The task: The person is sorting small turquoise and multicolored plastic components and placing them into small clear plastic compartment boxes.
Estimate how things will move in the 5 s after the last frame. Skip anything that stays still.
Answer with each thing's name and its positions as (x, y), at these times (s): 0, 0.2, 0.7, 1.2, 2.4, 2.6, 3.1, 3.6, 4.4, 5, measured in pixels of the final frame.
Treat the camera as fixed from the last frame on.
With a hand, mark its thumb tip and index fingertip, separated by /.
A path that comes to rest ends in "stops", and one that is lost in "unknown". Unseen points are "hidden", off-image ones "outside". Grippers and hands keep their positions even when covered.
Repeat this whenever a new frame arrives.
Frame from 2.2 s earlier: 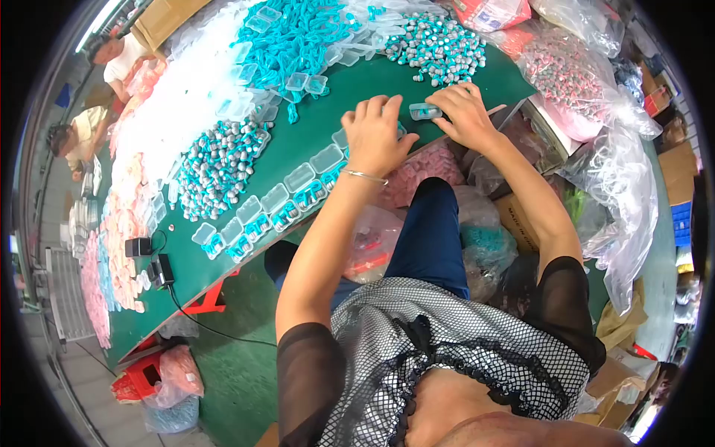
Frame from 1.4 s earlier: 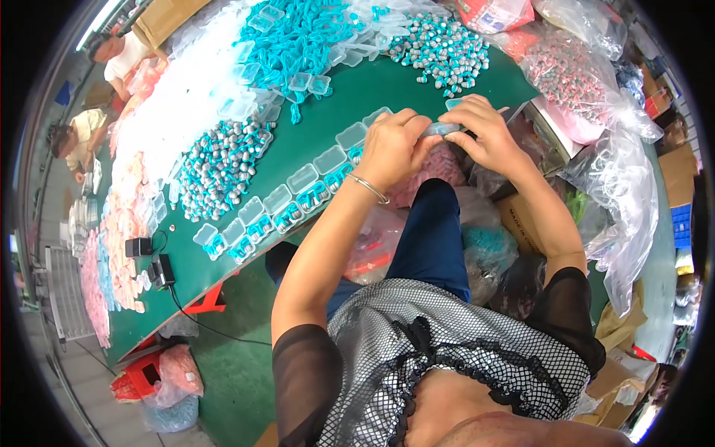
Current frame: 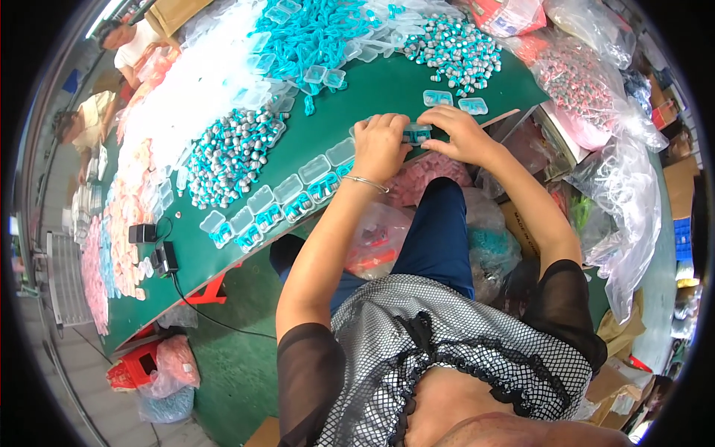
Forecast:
clear box of turquoise parts: (417, 134) (418, 132) (417, 127) hidden hidden (418, 115) stops
clear box of turquoise parts: (356, 133) (361, 134) (371, 137) (381, 140) (382, 124) stops
clear box of turquoise parts: (344, 158) (344, 158) (344, 158) hidden (353, 161) (360, 158) (364, 153) (362, 142) hidden hidden
clear box of turquoise parts: (320, 179) (320, 179) (320, 179) (320, 179) hidden hidden hidden hidden (330, 176) (324, 155)
left hand: (407, 149)/(408, 122) (406, 140)/(408, 125) (408, 138)/(402, 128) (381, 157)/(370, 136) (361, 180)/(343, 150) (361, 181)/(347, 154) (361, 164)/(353, 147) (357, 163)/(341, 141) (337, 182)/(326, 164) (323, 185)/(303, 159)
right hand: (427, 145)/(422, 122) (426, 145)/(422, 123) (425, 135)/(422, 121) (382, 123)/(375, 111) (390, 127)/(381, 111) (358, 140)/(348, 129) (375, 164)/(362, 147) (379, 147)/(369, 136) (346, 175)/(337, 161) (348, 150)/(337, 142)

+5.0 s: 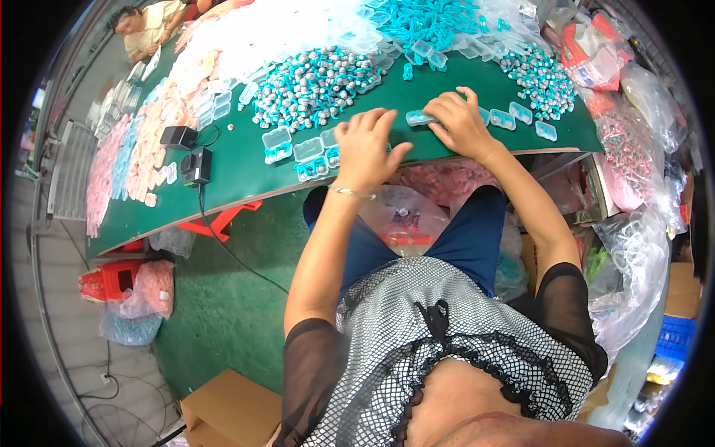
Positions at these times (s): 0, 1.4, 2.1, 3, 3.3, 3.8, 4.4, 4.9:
clear box of turquoise parts: (332, 149) (332, 149) (351, 150) (373, 152) (376, 136) stops
left hand: (406, 145)/(397, 114) (399, 154)/(390, 127) (349, 157)/(332, 131) (372, 161)/(362, 154) (345, 167)/(320, 140) (321, 178)/(304, 160) (322, 176)/(305, 160) (317, 174)/(296, 158)
right hand: (434, 125)/(428, 113) (416, 138)/(407, 127) (360, 135)/(357, 123) (383, 154)/(378, 142) (396, 139)/(386, 127) (331, 143)/(324, 133) (329, 148)/(321, 142) (336, 176)/(326, 165)

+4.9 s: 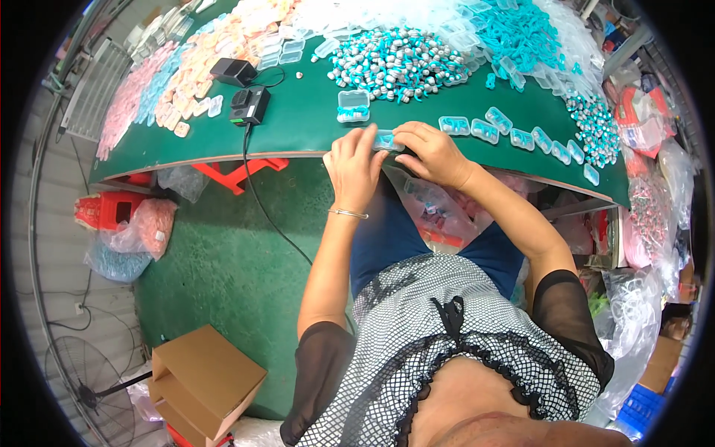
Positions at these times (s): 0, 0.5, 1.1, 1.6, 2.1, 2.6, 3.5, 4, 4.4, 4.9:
clear box of turquoise parts: (387, 140) (400, 146) (409, 141) (424, 124) hidden hidden (426, 124) stops
clear box of turquoise parts: (353, 106) (353, 106) (353, 106) (353, 106) (350, 104) (358, 119) (356, 125) (363, 141) (396, 160) (450, 154)
left hand: (383, 148)/(368, 125) (398, 150)/(389, 141) (408, 148)/(399, 136) (371, 123)/(334, 100) (367, 118)/(329, 104) (375, 133)/(341, 117) (363, 151)/(343, 130) (363, 161)/(352, 132) (388, 167)/(382, 156) (442, 166)/(438, 151)
right hand: (403, 155)/(399, 142) (407, 150)/(405, 136) (416, 147)/(413, 131) (435, 134)/(433, 120) (382, 107)/(374, 95) (371, 103)/(361, 98) (375, 126)/(364, 115) (378, 153)/(371, 135) (403, 164)/(401, 151) (453, 164)/(449, 148)

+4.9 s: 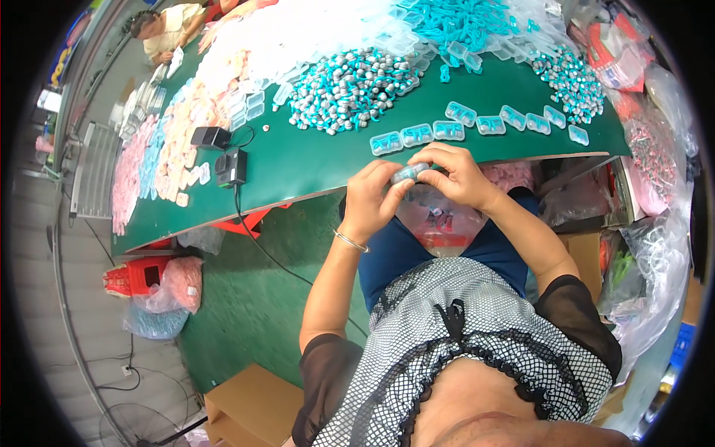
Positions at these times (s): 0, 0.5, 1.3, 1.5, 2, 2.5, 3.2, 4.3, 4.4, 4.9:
clear box of turquoise parts: (579, 135) (579, 135) (579, 135) (579, 135) (579, 135) (579, 135) (579, 135) (573, 132) (560, 122) (535, 120)
clear box of turquoise parts: (554, 116) (554, 116) (554, 116) (554, 116) (554, 116) (554, 116) (554, 116) (554, 116) (554, 116) (534, 123)
clear box of turquoise parts: (490, 125) (490, 125) (490, 125) (490, 125) (490, 125) (490, 125) (490, 125) (498, 120) (508, 116) (505, 120)
clear box of turquoise parts: (460, 114) (452, 121) (441, 132) (452, 122) (459, 151) hidden hidden hidden hidden hidden
clear box of turquoise parts: (448, 131) (448, 131) (440, 129) (452, 119) (459, 148) hidden hidden hidden hidden hidden
clear box of turquoise parts: (417, 135) (417, 135) (439, 126) (452, 116) (458, 145) (430, 221) hidden hidden hidden hidden
clear box of turquoise parts: (387, 143) (387, 143) (413, 140) (420, 131) (421, 172) hidden hidden hidden hidden hidden
clear box of turquoise parts: (410, 172) (381, 135) (412, 134) (413, 130) (409, 173) hidden hidden hidden hidden hidden
left hand: (410, 183)/(402, 170) (390, 146)/(379, 122) (410, 149)/(407, 123) (423, 145)/(411, 121) (429, 184)/(422, 160) (407, 202)/(409, 204) (417, 209)/(414, 207) (493, 135)/(492, 109) (503, 129)/(504, 104) (505, 137)/(502, 109)
right hand: (421, 177)/(413, 162) (434, 138)/(431, 111) (438, 143)/(440, 122) (453, 133)/(454, 110) (459, 161)/(458, 139) (431, 233)/(427, 220) (443, 186)/(444, 176) (565, 139)/(571, 120) (555, 128)/(555, 108) (533, 131)/(531, 105)

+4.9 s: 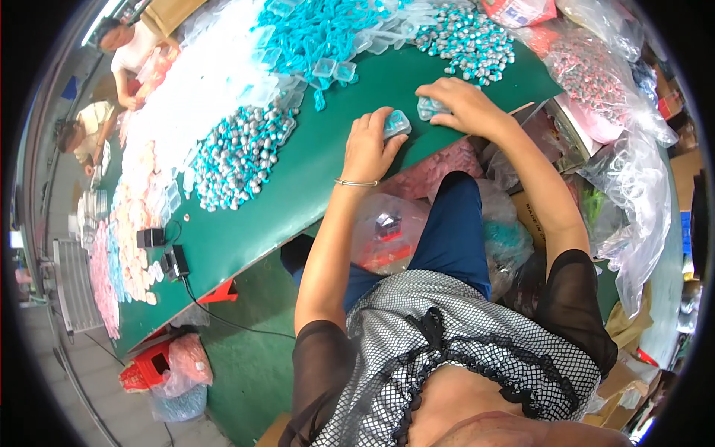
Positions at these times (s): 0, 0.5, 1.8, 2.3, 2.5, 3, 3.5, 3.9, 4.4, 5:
clear box of turquoise parts: (430, 105) (412, 168) hidden hidden hidden hidden hidden hidden hidden hidden
clear box of turquoise parts: (429, 110) (409, 173) hidden hidden hidden hidden hidden hidden hidden hidden
clear box of turquoise parts: (428, 114) (411, 178) hidden hidden hidden hidden hidden hidden hidden hidden
clear box of turquoise parts: (397, 126) (357, 237) hidden hidden hidden hidden hidden hidden hidden hidden
clear box of turquoise parts: (394, 121) (355, 233) hidden hidden hidden hidden hidden hidden hidden hidden
bunch of empty clear boxes: hidden hidden (192, 169) (187, 157) (188, 144) (187, 146) (205, 102) (264, 73) (315, 87) (326, 105)
left hand: (402, 138)/(389, 110) (364, 246)/(357, 224) (182, 149)/(169, 153) (192, 151)/(176, 156) (204, 144)/(190, 145) (187, 141)/(185, 142) (198, 99)/(190, 100) (255, 69)/(238, 57) (317, 112)/(313, 88) (310, 148)/(299, 122)
right hand: (434, 117)/(421, 91) (415, 187)/(396, 160) (367, 136)/(361, 133) (202, 128)/(189, 116) (180, 138)/(175, 122) (180, 151)/(184, 132) (185, 105)/(188, 92) (247, 62)/(248, 48) (326, 93)/(327, 71) (348, 151)/(328, 136)

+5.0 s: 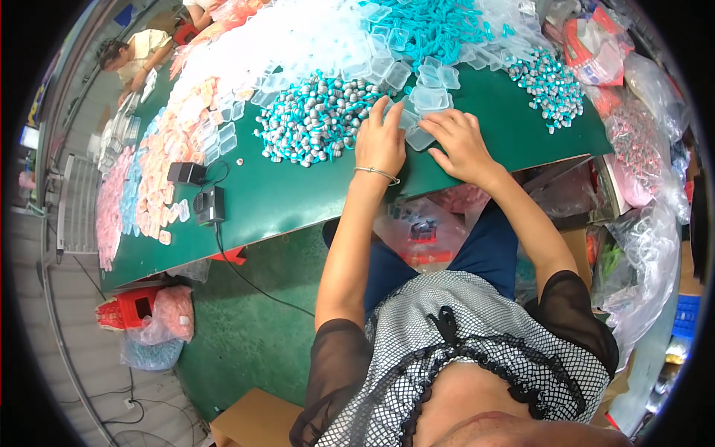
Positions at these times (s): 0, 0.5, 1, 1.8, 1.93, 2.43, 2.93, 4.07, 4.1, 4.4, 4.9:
empty clear hinged box: (420, 136) (426, 152) (452, 140) stops
empty clear hinged box: hidden hidden (406, 161) (418, 235) (418, 238) (424, 257) (432, 271) (428, 264) (428, 264) (429, 263) (430, 276)
left hand: (400, 132)/(400, 104) (405, 172)/(398, 151) (405, 161)/(394, 146) (418, 238)/(424, 218) (418, 240)/(425, 223) (429, 263)/(436, 245) (431, 279)/(441, 269) (432, 272)/(439, 264) (432, 271)/(438, 263) (436, 274)/(440, 264) (432, 286)/(438, 275)
right hand: (436, 147)/(425, 126) (430, 159)/(430, 139) (414, 173)/(411, 154) (419, 260)/(409, 222) (419, 265)/(407, 227) (427, 286)/(421, 248) (431, 292)/(430, 261) (427, 289)/(428, 260) (427, 290)/(427, 259) (426, 291)/(428, 261) (428, 297)/(431, 269)

